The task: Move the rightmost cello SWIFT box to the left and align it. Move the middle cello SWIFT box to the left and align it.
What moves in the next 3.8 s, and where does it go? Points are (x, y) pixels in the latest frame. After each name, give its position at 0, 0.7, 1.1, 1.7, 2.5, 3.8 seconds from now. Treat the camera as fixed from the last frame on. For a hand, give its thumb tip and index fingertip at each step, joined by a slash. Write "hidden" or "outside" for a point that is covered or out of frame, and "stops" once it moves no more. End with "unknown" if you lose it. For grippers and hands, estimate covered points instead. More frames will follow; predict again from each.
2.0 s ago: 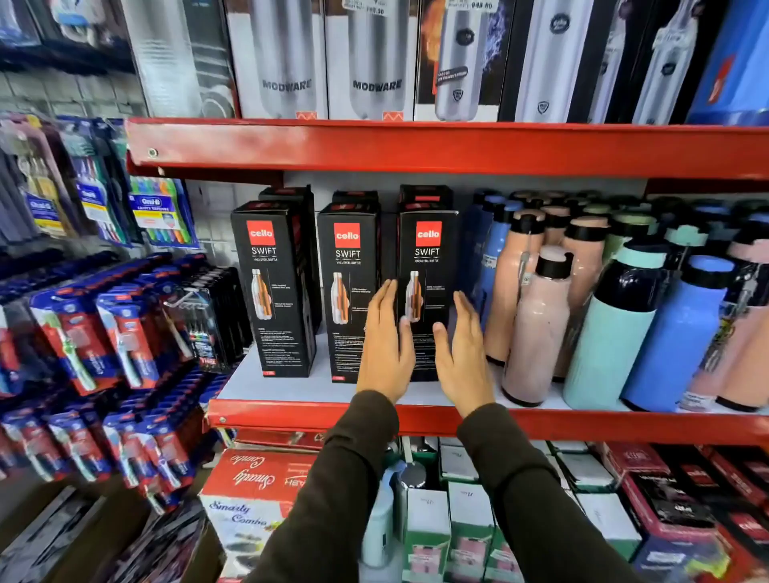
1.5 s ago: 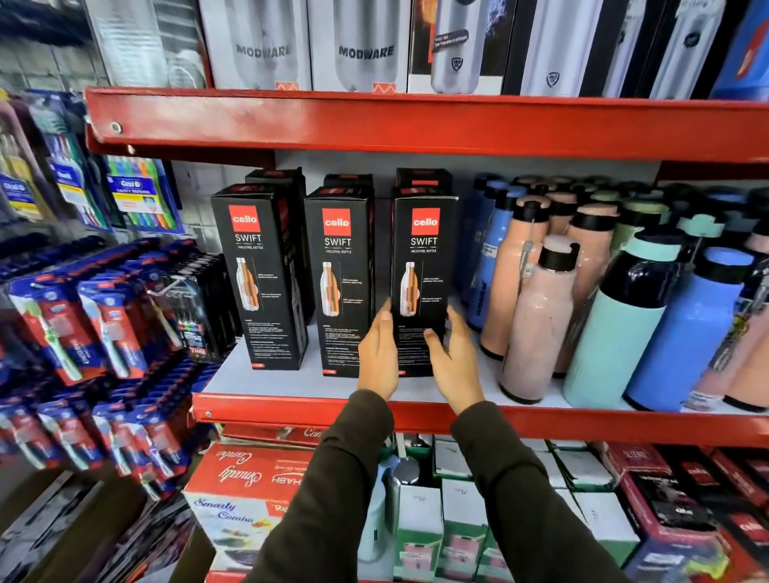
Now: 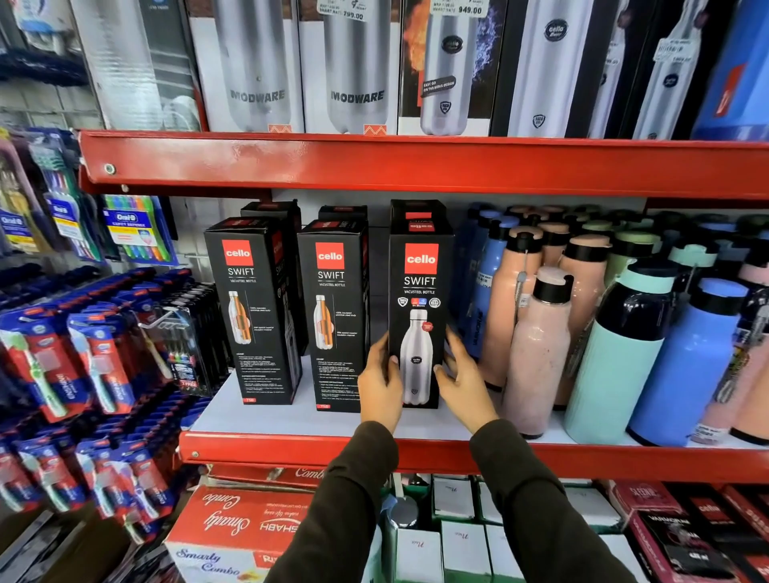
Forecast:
left hand: (393, 359)/(390, 335) (383, 362)/(382, 338) (320, 358)/(303, 332) (285, 348)/(312, 343) (301, 361)/(302, 332) (223, 346)/(210, 326)
right hand: (439, 370)/(440, 325) (444, 364)/(450, 351) (373, 369)/(375, 337) (312, 375)/(352, 338) (341, 372)/(363, 323) (276, 362)/(286, 326)

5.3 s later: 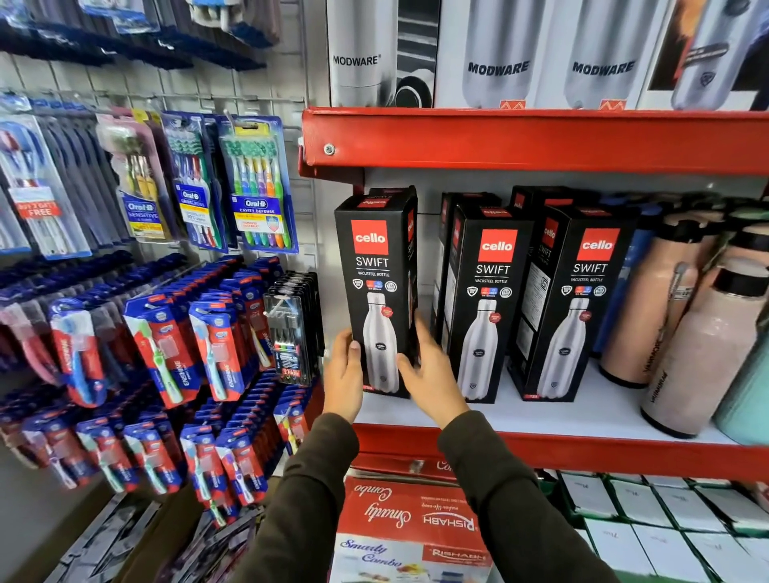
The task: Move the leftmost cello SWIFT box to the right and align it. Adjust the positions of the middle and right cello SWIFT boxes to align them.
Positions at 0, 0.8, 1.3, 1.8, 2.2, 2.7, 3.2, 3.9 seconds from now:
black cello SWIFT bottle box: (485, 308) (485, 308) (485, 308) (485, 308) (485, 308) (481, 308) (487, 320) (492, 329)
black cello SWIFT bottle box: (377, 301) (390, 306) (391, 319) (391, 323) stops
left hand: (357, 344)/(364, 329) (366, 350)/(366, 333) (368, 370)/(367, 348) (366, 378)/(368, 358) (414, 381)/(409, 345) (454, 344)/(446, 328) (457, 361)/(449, 342) (463, 377)/(454, 357)
right hand: (400, 356)/(415, 309) (408, 351)/(418, 322) (417, 369)/(421, 342) (422, 379)/(422, 354) (498, 356)/(504, 333) (506, 347)/(503, 333) (514, 364)/(512, 348) (523, 383)/(519, 361)

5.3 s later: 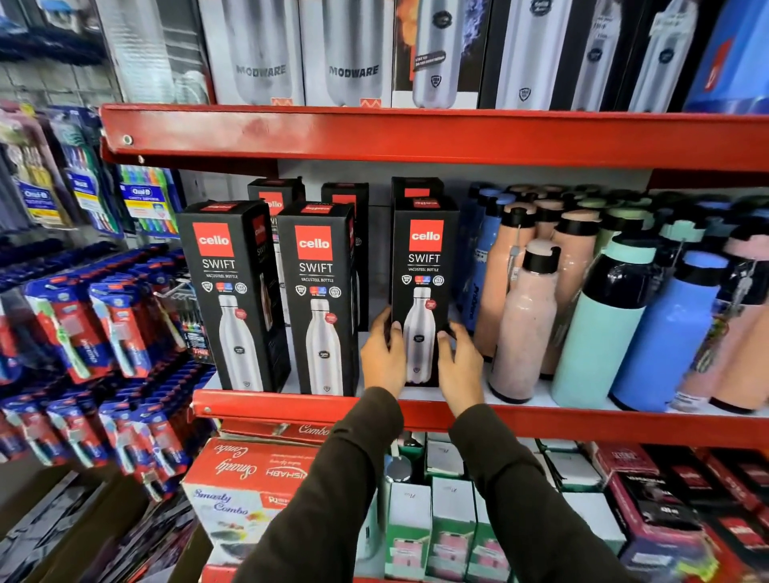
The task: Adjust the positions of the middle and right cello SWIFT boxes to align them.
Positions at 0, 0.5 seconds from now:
left hand: (394, 325)/(390, 309) (394, 346)/(387, 326)
right hand: (444, 335)/(446, 322) (447, 354)/(449, 339)

